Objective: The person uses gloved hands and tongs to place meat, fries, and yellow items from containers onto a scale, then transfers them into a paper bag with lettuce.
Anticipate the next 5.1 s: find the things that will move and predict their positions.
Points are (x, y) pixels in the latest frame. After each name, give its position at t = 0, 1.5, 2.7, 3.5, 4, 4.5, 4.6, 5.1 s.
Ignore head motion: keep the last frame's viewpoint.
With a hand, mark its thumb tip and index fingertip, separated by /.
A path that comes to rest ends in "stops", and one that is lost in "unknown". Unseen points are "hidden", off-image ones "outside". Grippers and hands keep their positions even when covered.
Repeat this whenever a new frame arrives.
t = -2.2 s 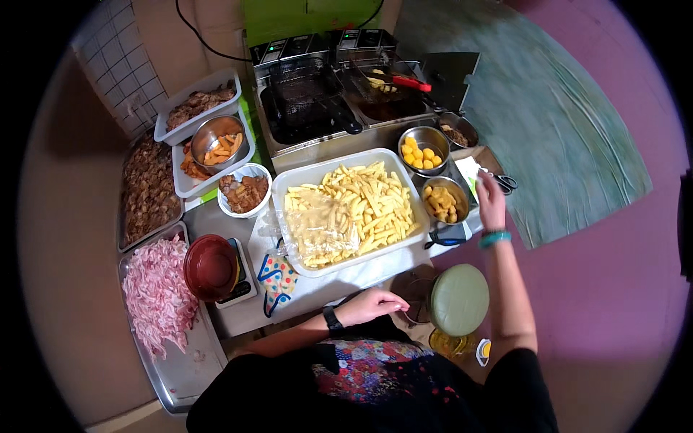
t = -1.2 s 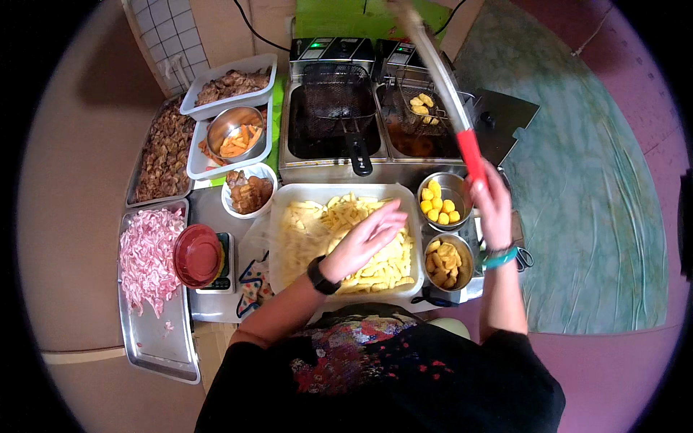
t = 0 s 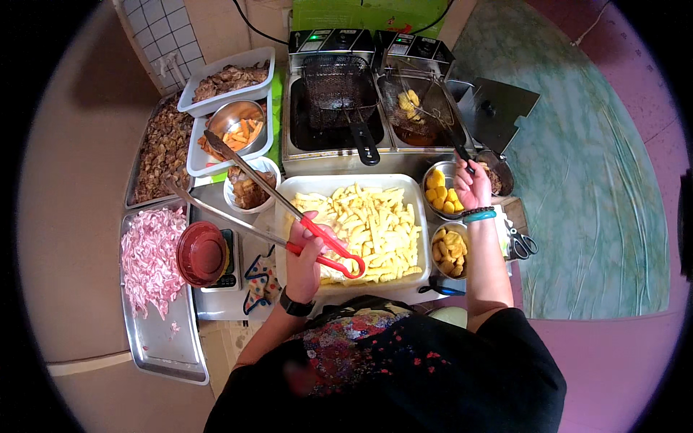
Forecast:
red-handled metal tongs: (276, 214) (539, 207) (491, 211) (491, 211) (491, 211) hidden hidden hidden
wire fryer basket with yellow nuggets: (415, 101) (411, 118) (411, 118) (411, 118) (411, 118) hidden hidden hidden
left hand: (320, 241)/(315, 216) (360, 256)/(360, 236) (356, 252)/(349, 247) (354, 272)/(348, 271) (259, 294)/(246, 280) (240, 292)/(233, 283) (240, 292)/(234, 284) (225, 298)/(220, 296)
right hand: (469, 158)/(461, 161) (527, 254)/(536, 245) (359, 240)/(341, 234) (302, 199)/(272, 218) (251, 192)/(236, 201) (218, 185)/(214, 195) (215, 184)/(211, 194) (178, 187)/(183, 171)

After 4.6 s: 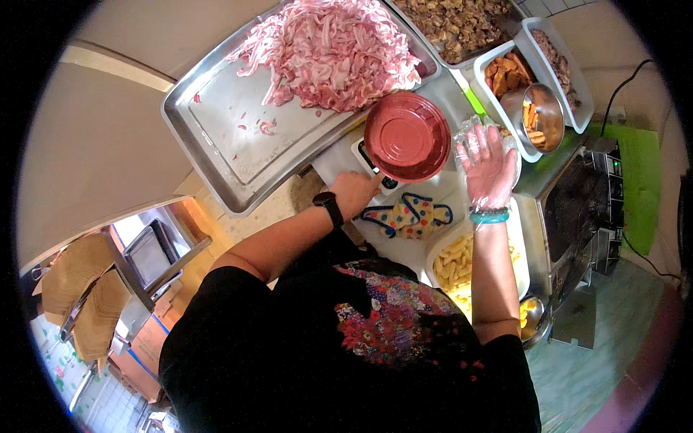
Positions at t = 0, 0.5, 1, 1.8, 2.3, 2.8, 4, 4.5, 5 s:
handful of brown meat chunks: hidden hidden hidden (421, 17) (459, 21) (432, 135) (411, 155) stops
left hand: (378, 191)/(379, 176) (357, 176)/(354, 166) (353, 176)/(351, 173) (356, 178)/(354, 172) (356, 180)/(355, 174) (356, 174)/(355, 168) (356, 185)/(356, 177) stops
right hand: (516, 148)/(489, 129) (478, 75)/(485, 67) (424, 27)/(449, 17) (422, 25)/(423, 12) (452, 15)/(454, 5) (429, 134)/(414, 114) (451, 18)/(470, 0) (449, 17)/(457, 7) (442, 29)/(455, 13)

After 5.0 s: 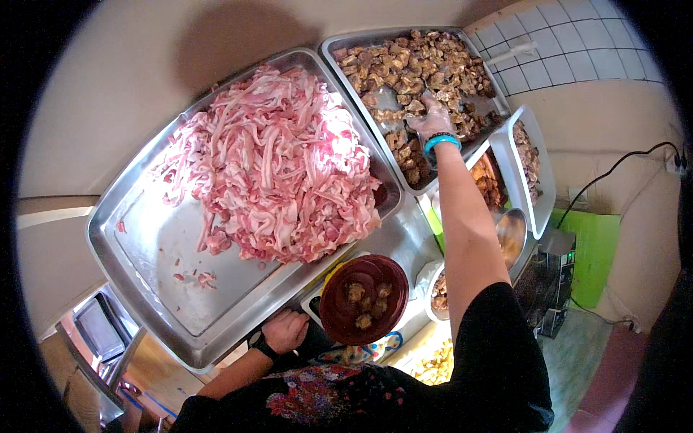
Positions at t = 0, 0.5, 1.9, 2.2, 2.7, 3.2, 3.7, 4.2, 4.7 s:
handful of brown meat chunks: (424, 108) (413, 113) (360, 286) (354, 283) stops
brown meat chunk: hidden hidden hidden hidden hidden hidden hidden (422, 170) (412, 308)
left hand: (306, 324)/(306, 320) (306, 321)/(307, 315) (307, 308)/(303, 305) stops
right hand: (410, 121)/(428, 98) (408, 124)/(412, 109) (375, 305)/(370, 281) (391, 302)/(394, 279) (400, 300)/(399, 272) (435, 248)/(443, 222) (428, 167)/(419, 148) (425, 170)/(424, 152) (424, 294)/(420, 279)

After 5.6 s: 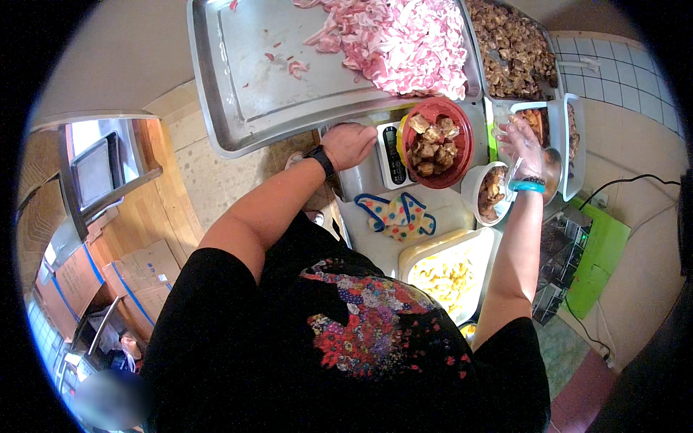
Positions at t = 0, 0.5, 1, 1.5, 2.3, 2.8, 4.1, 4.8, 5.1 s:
dark wire fryer basket with black handle: (539, 258) (539, 258) (539, 258) (539, 258) (549, 268) (545, 288) (531, 262) stops
red and yellow plastic bowl: (436, 142) (436, 142) (436, 142) (436, 142) (545, 227) (571, 285) (441, 143) (446, 148) (446, 148)
handful of brown meat chunks: (431, 159) (431, 159) (431, 159) (431, 159) (531, 234) hidden hidden hidden hidden
handful of brown meat chunks: (432, 128) (432, 128) (432, 128) (432, 128) (548, 209) hidden hidden hidden hidden
brown meat chunk: (430, 148) (430, 148) (430, 148) (430, 148) (536, 228) hidden hidden hidden hidden
left hand: (373, 141)/(369, 137) (373, 140)/(371, 135) (372, 141)/(366, 138) (382, 127)/(378, 115) (533, 214)/(548, 201) (563, 263)/(585, 274) (413, 125)/(397, 110) (379, 174)/(382, 166) (378, 186)/(394, 167)
right hand: (511, 126)/(511, 118) (509, 133)/(509, 125) (478, 161)/(478, 153) (451, 173)/(456, 166) (525, 311)/(526, 298) (511, 314)/(509, 308) (444, 241)/(473, 231) (441, 249)/(465, 225) (439, 251)/(465, 228)

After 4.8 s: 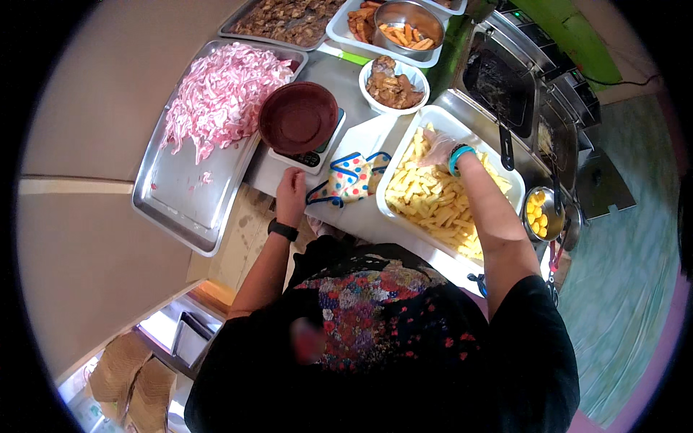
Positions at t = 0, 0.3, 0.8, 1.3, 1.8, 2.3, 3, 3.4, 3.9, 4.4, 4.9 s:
handful of raw fries: hidden hidden hidden hidden hidden hidden (429, 143) (434, 142) (461, 139) (519, 82) hidden
left hand: (302, 175)/(301, 168) (314, 181)/(307, 160) (304, 167)/(293, 149) (314, 179)/(305, 160) (306, 173)/(303, 155) (282, 168)/(275, 157) (269, 159)/(266, 157) stops
right hand: (422, 166)/(423, 128) (422, 168)/(425, 130) (422, 165)/(428, 132) (424, 162)/(427, 131) (424, 165)/(426, 135) (424, 163)/(427, 138) (426, 153)/(424, 134) (429, 151)/(428, 136) (453, 155)/(449, 133) (507, 81)/(511, 77) (446, 122)/(444, 102)

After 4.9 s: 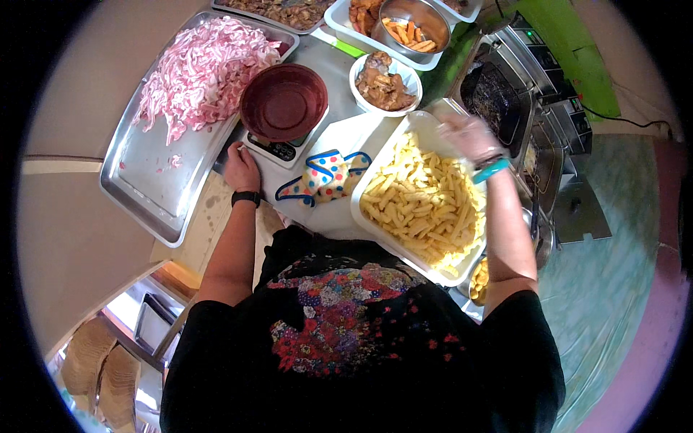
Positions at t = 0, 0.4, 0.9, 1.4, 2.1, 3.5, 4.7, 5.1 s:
handful of raw fries: hidden hidden (408, 145) (406, 145) (504, 116) hidden hidden hidden
right hand: (438, 132)/(438, 110) (393, 162)/(404, 142) (399, 153)/(416, 137) (402, 153)/(408, 150) (491, 121)/(491, 119) (462, 132)/(462, 126) (501, 156)/(491, 154) (496, 195)/(469, 181)

